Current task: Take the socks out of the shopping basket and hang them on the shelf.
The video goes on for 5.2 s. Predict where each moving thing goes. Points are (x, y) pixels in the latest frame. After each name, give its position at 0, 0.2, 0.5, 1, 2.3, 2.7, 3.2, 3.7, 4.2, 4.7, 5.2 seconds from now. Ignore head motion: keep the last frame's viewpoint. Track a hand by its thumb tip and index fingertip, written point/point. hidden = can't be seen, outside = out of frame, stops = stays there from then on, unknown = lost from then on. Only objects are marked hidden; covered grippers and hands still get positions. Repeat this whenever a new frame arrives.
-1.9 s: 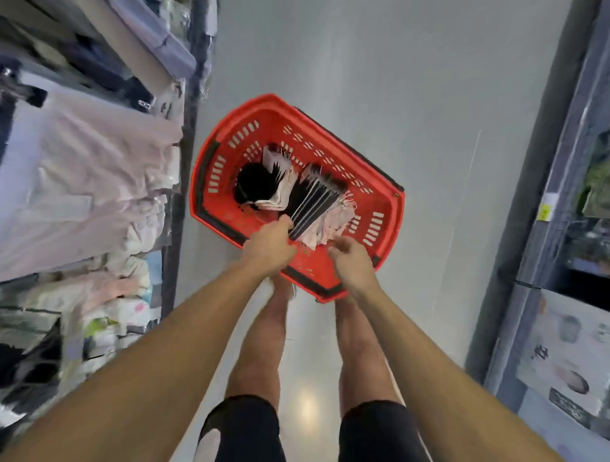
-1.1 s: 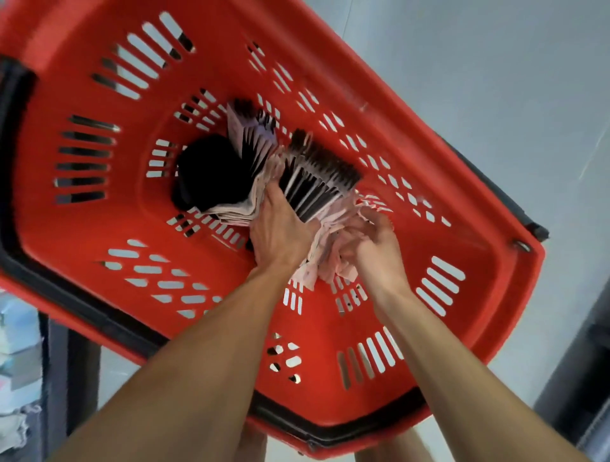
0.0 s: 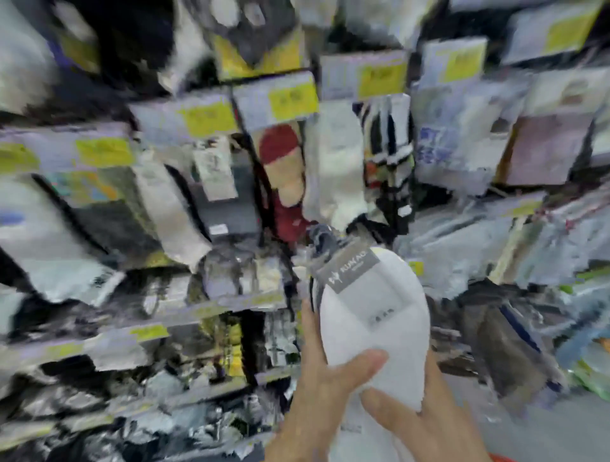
stack of dark no-show socks: (360, 333) outside hidden hidden outside outside outside outside outside outside outside
white no-show socks: (374, 343) outside hidden hidden outside outside hidden hidden hidden hidden hidden
left hand: (397, 371)/(329, 284) outside outside unknown
right hand: (365, 418)/(396, 317) outside/(8, 278) unknown

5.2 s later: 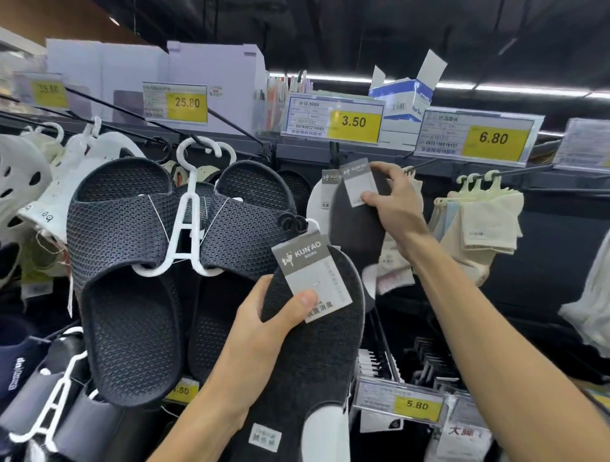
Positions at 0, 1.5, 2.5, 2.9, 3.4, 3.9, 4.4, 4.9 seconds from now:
stack of dark no-show socks: (310, 357) (294, 337) (297, 356) (296, 366) (301, 370) (288, 344) (276, 333) (289, 362)
dark gray no-show socks: (356, 229) (330, 203) (330, 203) hidden hidden hidden hidden hidden
charcoal no-show socks: (310, 357) (328, 364) (351, 232) (335, 234) (328, 209) stops
navy no-show socks: hidden hidden (299, 361) (295, 369) (304, 370) (321, 358) (321, 347) (350, 233)
light gray no-show socks: hidden hidden hidden hidden hidden hidden (273, 329) (289, 362)
left hand: (316, 299)/(316, 279) (302, 266)/(307, 257) (284, 280)/(287, 264) (282, 287)/(287, 273) (299, 285)/(293, 276) (296, 272)/(302, 273) (293, 272)/(287, 251) (291, 281)/(291, 261)
right hand: (364, 194)/(369, 166) (343, 307)/(356, 270) (358, 193)/(366, 163) (345, 203)/(350, 170) (311, 306)/(322, 262) (344, 286)/(350, 262) (350, 275)/(352, 252) (361, 189)/(366, 155)

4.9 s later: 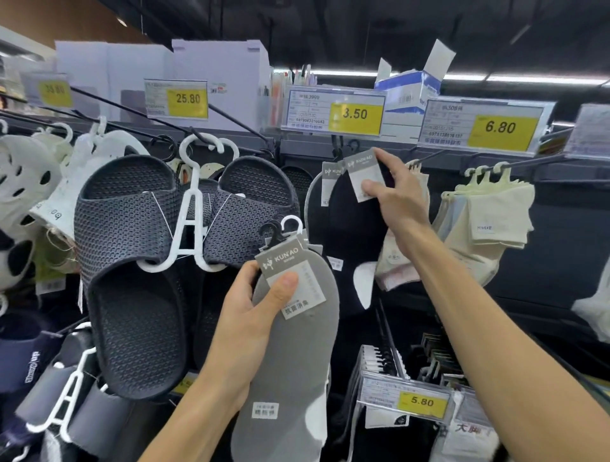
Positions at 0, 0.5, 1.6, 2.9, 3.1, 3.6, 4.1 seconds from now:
stack of dark no-show socks: (291, 357) (291, 353) (295, 333) (300, 353) (299, 358) (299, 359) (291, 336)
navy no-show socks: (355, 229) (338, 224) (313, 201) (313, 201) (313, 201) hidden hidden
light gray no-show socks: (291, 357) (287, 358) (314, 359) (355, 235) (343, 228) (333, 201) (333, 201)
white no-show socks with white hook: hidden hidden hidden (300, 358) (299, 363) (301, 364) (329, 356)
left hand: (292, 276)/(293, 256) (297, 277)/(295, 258) (300, 265)/(309, 263) (284, 267)/(299, 264) (286, 270)/(300, 267) (290, 264)/(297, 253) (297, 262)/(308, 256)
right hand: (365, 184)/(370, 149) (354, 196)/(359, 160) (336, 295)/(340, 256) (368, 181)/(373, 155) (356, 182)/(359, 152) (342, 221)/(342, 207) (338, 278)/(345, 240)

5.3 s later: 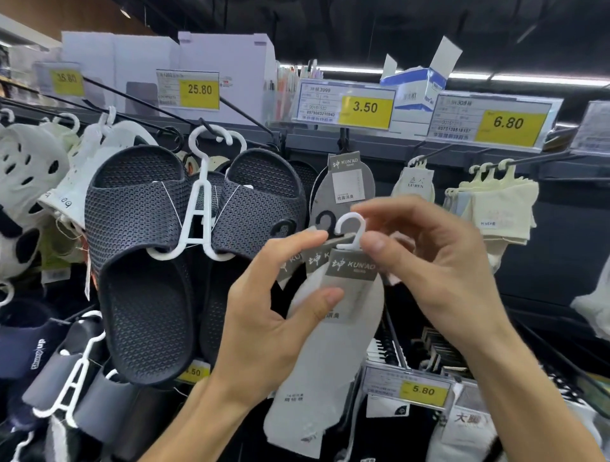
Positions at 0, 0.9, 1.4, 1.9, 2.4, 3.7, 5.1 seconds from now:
stack of dark no-show socks: (310, 338) (311, 341) (307, 331) (300, 320) (287, 319) (287, 333) (361, 239)
white no-show socks with white hook: (326, 348) (325, 351) (320, 341) (319, 334) (331, 329) (342, 218) (322, 214)
left hand: (337, 283)/(319, 223) (334, 277)/(318, 218) (339, 262)/(328, 213) (346, 255)/(325, 207) (309, 218)/(321, 197) (311, 237)/(307, 191) (348, 304)/(329, 254)
right hand: (361, 240)/(354, 216) (356, 228)/(363, 218) (357, 211)/(367, 211) (350, 211)/(355, 195) (347, 228)/(354, 195) (356, 155)/(358, 130) (380, 169)/(380, 138)

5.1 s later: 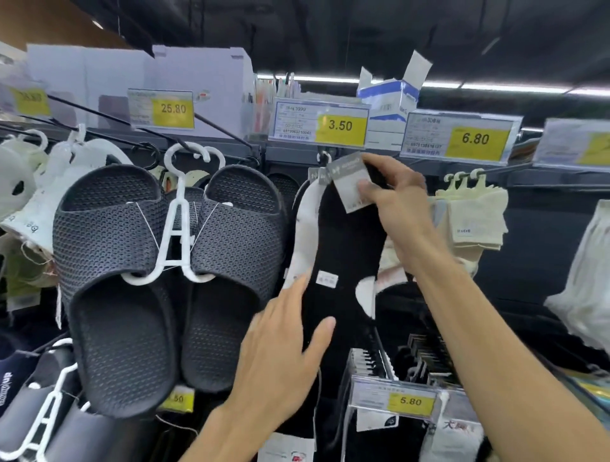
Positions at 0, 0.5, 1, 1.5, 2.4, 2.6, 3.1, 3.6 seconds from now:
stack of dark no-show socks: (343, 252) (317, 252) hidden hidden hidden hidden hidden hidden
left hand: (332, 320)/(312, 269) (326, 339)/(297, 292) outside unknown
right hand: (359, 183)/(357, 153) (335, 206)/(341, 167) outside unknown

